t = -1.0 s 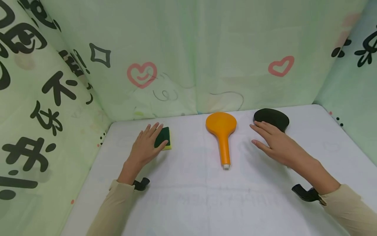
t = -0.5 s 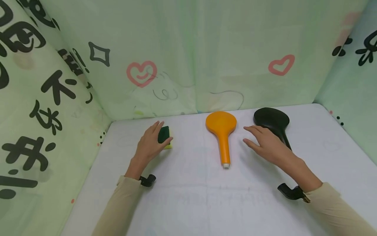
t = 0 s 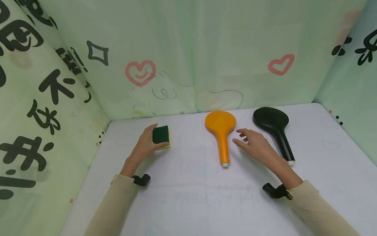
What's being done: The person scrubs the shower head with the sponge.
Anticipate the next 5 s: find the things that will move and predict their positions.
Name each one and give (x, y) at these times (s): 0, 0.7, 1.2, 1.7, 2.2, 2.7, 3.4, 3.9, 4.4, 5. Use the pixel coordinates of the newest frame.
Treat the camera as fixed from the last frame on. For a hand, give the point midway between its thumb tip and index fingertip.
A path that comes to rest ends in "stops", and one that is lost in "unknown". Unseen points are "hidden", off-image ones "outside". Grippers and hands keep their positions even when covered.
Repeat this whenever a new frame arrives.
green and yellow sponge: (161, 136) (164, 135) (166, 134) (166, 134) (166, 133) (168, 131) (169, 128) (169, 118) (170, 113) (181, 106)
orange shower head: (221, 131) (221, 131) (221, 131) (221, 131) (224, 130) (226, 130) (226, 121) (223, 117) (221, 115) (215, 120)
left hand: (168, 133) (170, 134) (171, 134) (171, 133) (171, 133) (174, 131) (174, 127) (175, 119) (177, 111) (188, 107)
right hand: (239, 136) (234, 138) (227, 140) (228, 141) (229, 141) (231, 138) (234, 133) (233, 131) (233, 130) (227, 134)

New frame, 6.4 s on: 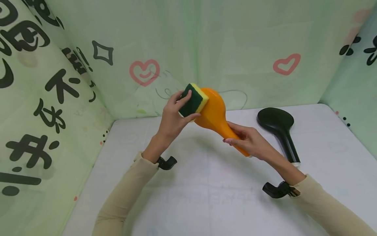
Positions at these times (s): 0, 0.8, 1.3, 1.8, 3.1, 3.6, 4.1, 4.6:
green and yellow sponge: (193, 101) (193, 99) (201, 107) (215, 111) (199, 95) (207, 96) (222, 111) (210, 96)
left hand: (202, 105) (201, 103) (207, 109) (219, 114) (208, 100) (214, 100) (226, 113) (217, 100)
right hand: (228, 131) (230, 130) (227, 127) (232, 127) (239, 128) (238, 127) (233, 127) (236, 124)

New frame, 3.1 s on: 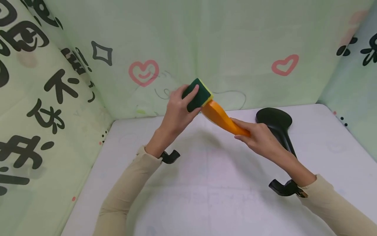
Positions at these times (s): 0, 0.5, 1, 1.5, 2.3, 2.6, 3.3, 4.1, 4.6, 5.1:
green and yellow sponge: (197, 95) (205, 96) (221, 111) (209, 96) (187, 104) (189, 100) (191, 95) (184, 96) (190, 93) (195, 88)
orange shower head: (221, 117) (221, 116) (218, 115) (221, 116) (225, 113) (223, 119) (213, 124) (226, 110) (228, 108) (225, 101)
left hand: (207, 100) (213, 100) (224, 113) (216, 101) (193, 101) (195, 97) (194, 92) (190, 96) (194, 89) (200, 88)
right hand: (237, 128) (237, 127) (231, 126) (234, 124) (241, 123) (241, 127) (235, 131) (245, 120) (244, 117) (231, 117)

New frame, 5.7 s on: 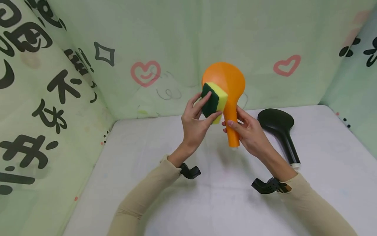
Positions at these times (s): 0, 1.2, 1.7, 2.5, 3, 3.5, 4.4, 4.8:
green and yellow sponge: (213, 102) (213, 99) (197, 93) (209, 90) (223, 103) (220, 99) (210, 91) (223, 110)
orange shower head: (227, 98) (222, 99) (225, 108) (224, 112) (226, 113) (225, 113) (228, 108) (227, 109)
left hand: (219, 103) (219, 103) (202, 91) (217, 98) (230, 108) (226, 106) (218, 99) (227, 114)
right hand: (232, 112) (228, 111) (235, 118) (232, 125) (233, 123) (234, 123) (240, 120) (240, 120)

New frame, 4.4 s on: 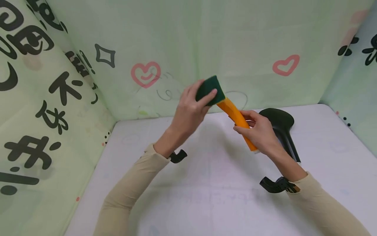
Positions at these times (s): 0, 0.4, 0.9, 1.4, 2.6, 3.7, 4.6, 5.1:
green and yellow sponge: (210, 91) (223, 109) (197, 93) (198, 90) (205, 92) (192, 94) (189, 89) (207, 96)
left hand: (218, 99) (227, 113) (201, 91) (200, 89) (214, 102) (201, 102) (197, 95) (214, 104)
right hand: (240, 120) (240, 120) (243, 126) (237, 125) (230, 117) (230, 123) (231, 117) (228, 122)

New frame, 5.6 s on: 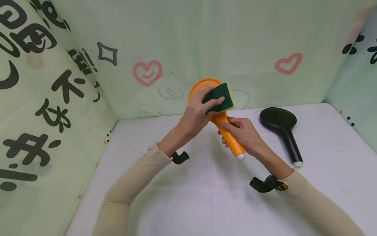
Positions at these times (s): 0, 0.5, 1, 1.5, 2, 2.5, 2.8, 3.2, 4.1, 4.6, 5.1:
green and yellow sponge: (219, 98) (210, 90) (203, 89) (194, 91) (213, 97) (222, 104) (214, 88) (223, 98) (220, 111) (219, 111) (208, 102)
orange shower head: (216, 111) (218, 120) (221, 122) (220, 122) (217, 121) (222, 121) (224, 119) (225, 113) (221, 102) (216, 102) (220, 99)
left hand: (222, 104) (218, 97) (213, 96) (204, 98) (218, 103) (225, 109) (224, 100) (229, 107) (226, 118) (225, 118) (215, 109)
right hand: (222, 124) (225, 128) (231, 129) (231, 129) (227, 127) (230, 126) (235, 124) (236, 120) (234, 114) (229, 118) (231, 116)

